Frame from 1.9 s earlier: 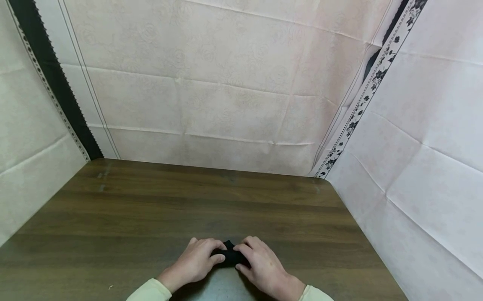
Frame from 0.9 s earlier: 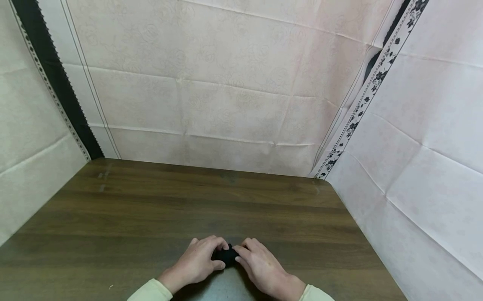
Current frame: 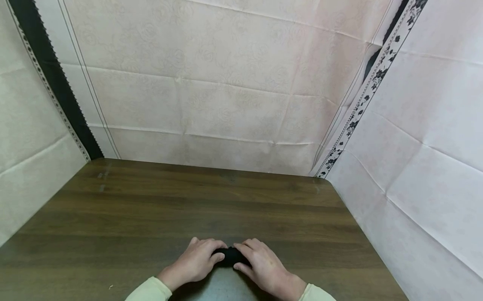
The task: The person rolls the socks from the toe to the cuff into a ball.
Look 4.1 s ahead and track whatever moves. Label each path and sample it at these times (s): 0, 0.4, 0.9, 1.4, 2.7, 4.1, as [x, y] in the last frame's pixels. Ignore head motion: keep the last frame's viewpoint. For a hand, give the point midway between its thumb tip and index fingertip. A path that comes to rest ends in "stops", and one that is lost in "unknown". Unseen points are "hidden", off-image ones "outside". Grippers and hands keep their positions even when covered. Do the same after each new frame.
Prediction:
black pair of socks: [230, 257] [230, 257] [229, 256] [230, 257] [232, 253] [231, 245]

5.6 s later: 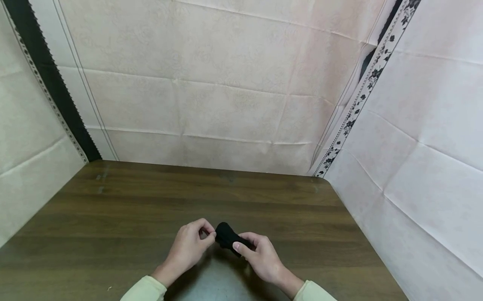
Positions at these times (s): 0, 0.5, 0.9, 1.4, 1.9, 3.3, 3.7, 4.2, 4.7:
black pair of socks: [230, 238] [230, 235] [231, 236] [230, 233] [228, 232] [225, 236] [224, 238] [224, 243] [221, 248]
right hand: [232, 242] [232, 239] [233, 237] [234, 232] [232, 232] [229, 237] [229, 239] [229, 241] [228, 246]

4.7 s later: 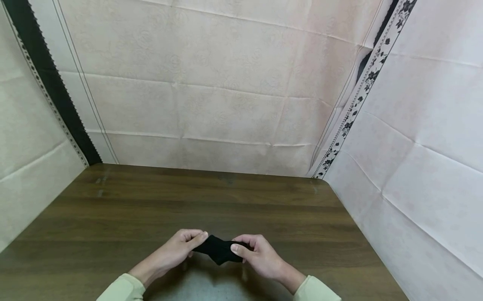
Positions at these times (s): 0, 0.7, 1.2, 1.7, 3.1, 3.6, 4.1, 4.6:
black pair of socks: [221, 249] [221, 252] [220, 256] [218, 262] [220, 249] stops
left hand: [208, 241] [208, 245] [209, 246] [211, 251] [208, 245] [208, 245] [213, 243] [208, 239]
right hand: [228, 247] [227, 249] [225, 252] [222, 256] [227, 243] [226, 240] stops

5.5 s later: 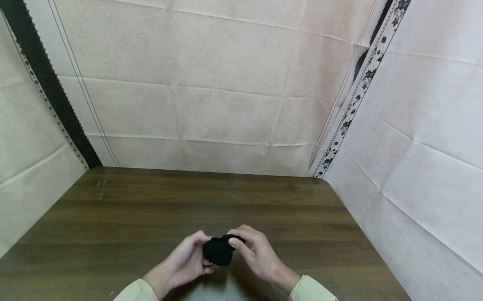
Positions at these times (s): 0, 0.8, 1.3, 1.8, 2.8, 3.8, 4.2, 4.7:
black pair of socks: [221, 250] [227, 243] [226, 244] [224, 243] [220, 240] [225, 239] [226, 241] [225, 246]
right hand: [225, 239] [230, 234] [228, 235] [223, 238] [230, 236] [240, 234] [239, 238] [238, 240]

